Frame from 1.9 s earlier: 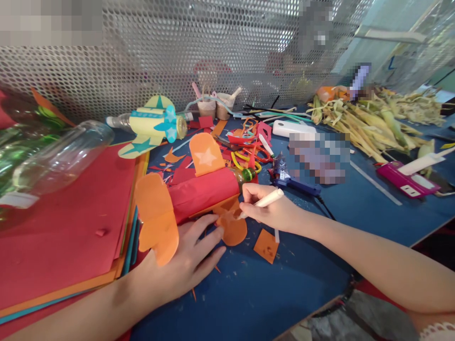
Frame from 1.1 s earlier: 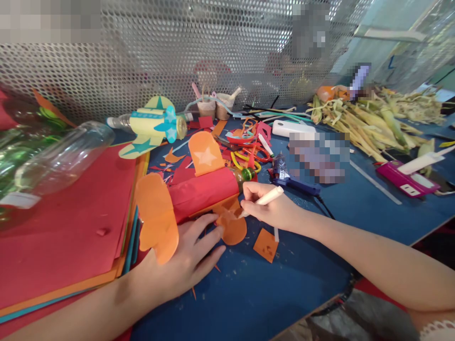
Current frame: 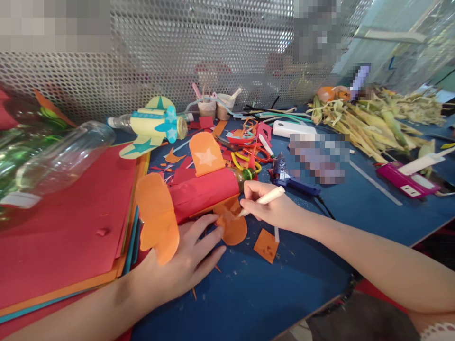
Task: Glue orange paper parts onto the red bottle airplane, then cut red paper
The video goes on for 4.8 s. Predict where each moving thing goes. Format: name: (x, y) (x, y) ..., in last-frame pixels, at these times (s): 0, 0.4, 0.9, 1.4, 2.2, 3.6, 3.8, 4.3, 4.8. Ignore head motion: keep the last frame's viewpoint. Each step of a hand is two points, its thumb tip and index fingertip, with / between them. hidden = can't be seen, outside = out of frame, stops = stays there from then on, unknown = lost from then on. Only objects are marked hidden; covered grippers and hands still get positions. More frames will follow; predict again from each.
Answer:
white marker pen: (265, 200) (263, 201) (260, 202) (261, 202) (262, 201) (263, 200) (269, 205) (282, 214) (278, 209)
left hand: (217, 244)/(222, 230) (217, 246)/(223, 230) (218, 245)/(223, 229) (219, 244)/(223, 230) (218, 246)/(223, 230) (218, 246)/(224, 231) (218, 248)/(224, 229) (220, 255)/(222, 239) (160, 243)/(176, 236)
right hand: (240, 204)/(253, 207) (236, 205)/(249, 206) (235, 206)/(248, 206) (235, 206)/(248, 206) (238, 203)/(251, 205) (237, 201)/(251, 204) (242, 200)/(254, 207) (253, 201)/(263, 217) (248, 199)/(260, 211)

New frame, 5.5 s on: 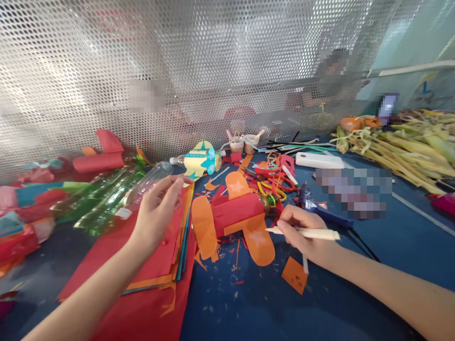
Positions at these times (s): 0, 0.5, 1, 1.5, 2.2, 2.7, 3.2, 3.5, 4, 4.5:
red bottle airplane with orange wings: (236, 213) (237, 218) (237, 217) (233, 212) (230, 216) (233, 219) (228, 210) (218, 198) (230, 192) (238, 204)
white marker pen: (304, 232) (301, 232) (304, 232) (307, 232) (307, 234) (306, 233) (306, 233) (313, 231) (303, 216) (281, 226)
left hand: (182, 178)/(193, 183) (221, 229)/(221, 218) (224, 228)/(224, 211) (214, 207)/(216, 206) (210, 210)/(213, 203) (194, 256)/(220, 209) (203, 223)/(210, 211) (191, 200)/(206, 208) (209, 218)/(213, 193) (225, 246)/(228, 201)
right hand: (276, 222)/(287, 233) (274, 223)/(287, 235) (277, 222)/(289, 234) (276, 222)/(287, 234) (279, 222)/(290, 236) (278, 222)/(289, 235) (278, 221)/(289, 234) (286, 217)/(290, 224) (284, 208)/(285, 203) (266, 232)/(266, 222)

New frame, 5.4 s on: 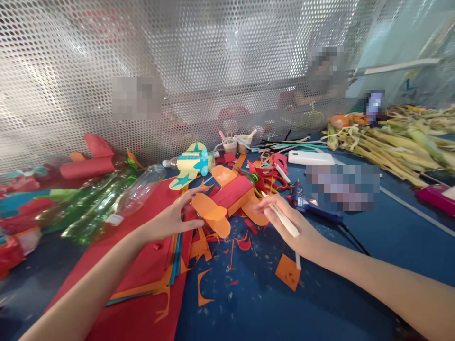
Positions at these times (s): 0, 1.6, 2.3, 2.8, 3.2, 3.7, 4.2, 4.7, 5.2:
red bottle airplane with orange wings: (229, 197) hidden (213, 184) (231, 184) (232, 184) (229, 203) (225, 213) (230, 204) (231, 206)
white marker pen: (281, 215) (274, 222) (274, 221) (275, 221) (275, 221) (275, 225) (276, 223) (292, 193) (286, 195)
right hand: (266, 210)/(261, 211) (260, 225)/(259, 222) (260, 224)/(260, 222) (256, 230)/(264, 215) (257, 226)/(264, 213) (253, 233)/(265, 218) (257, 233)/(265, 217) (274, 193)/(281, 193) (268, 198)/(276, 193)

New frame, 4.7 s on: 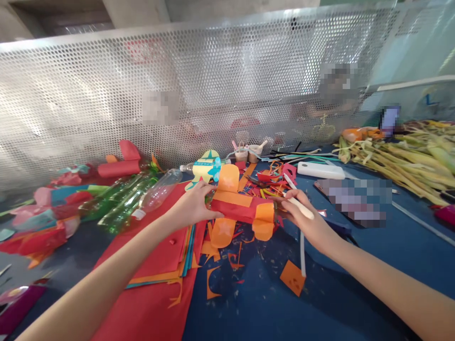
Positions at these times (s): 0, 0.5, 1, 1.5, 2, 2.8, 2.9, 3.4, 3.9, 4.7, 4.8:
red bottle airplane with orange wings: (240, 207) (241, 210) (241, 211) (244, 216) (240, 219) stops
white marker pen: (299, 201) (293, 202) (298, 198) (281, 237) (249, 226) (243, 231) (243, 231) (250, 232) (249, 227) (256, 223) (257, 222)
left hand: (223, 216)/(216, 191) (219, 225)/(208, 203) (221, 228)/(211, 205) (223, 236)/(211, 213) (223, 238)/(215, 215) stops
right hand: (281, 199)/(288, 200) (276, 204)/(283, 200) (282, 197)/(289, 196) (264, 225)/(266, 224) (236, 223)/(244, 229) (228, 229)/(238, 234) (228, 231)/(239, 235) (238, 228)/(245, 233) (236, 224)/(244, 229) (244, 216)/(253, 224) (242, 216)/(252, 223)

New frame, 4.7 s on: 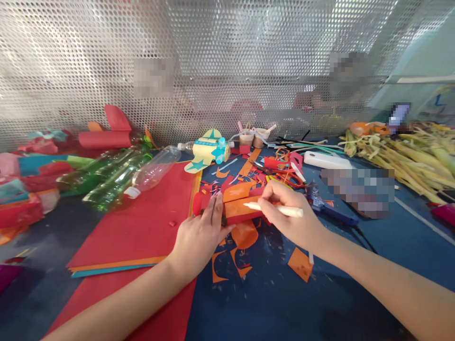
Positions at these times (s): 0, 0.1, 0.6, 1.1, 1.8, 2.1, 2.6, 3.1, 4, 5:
white marker pen: (274, 208) (274, 207) (271, 208) (268, 212) (275, 209) (275, 206) (291, 199) (281, 199) (281, 203) (283, 197)
right hand: (260, 201)/(271, 209) (257, 200)/(268, 208) (255, 201)/(265, 208) (252, 207)/(261, 212) (261, 204)/(271, 211) (261, 199)/(270, 207) (272, 189)/(284, 201) (265, 190)/(278, 203) (266, 194)/(280, 206) (270, 186)/(282, 200)

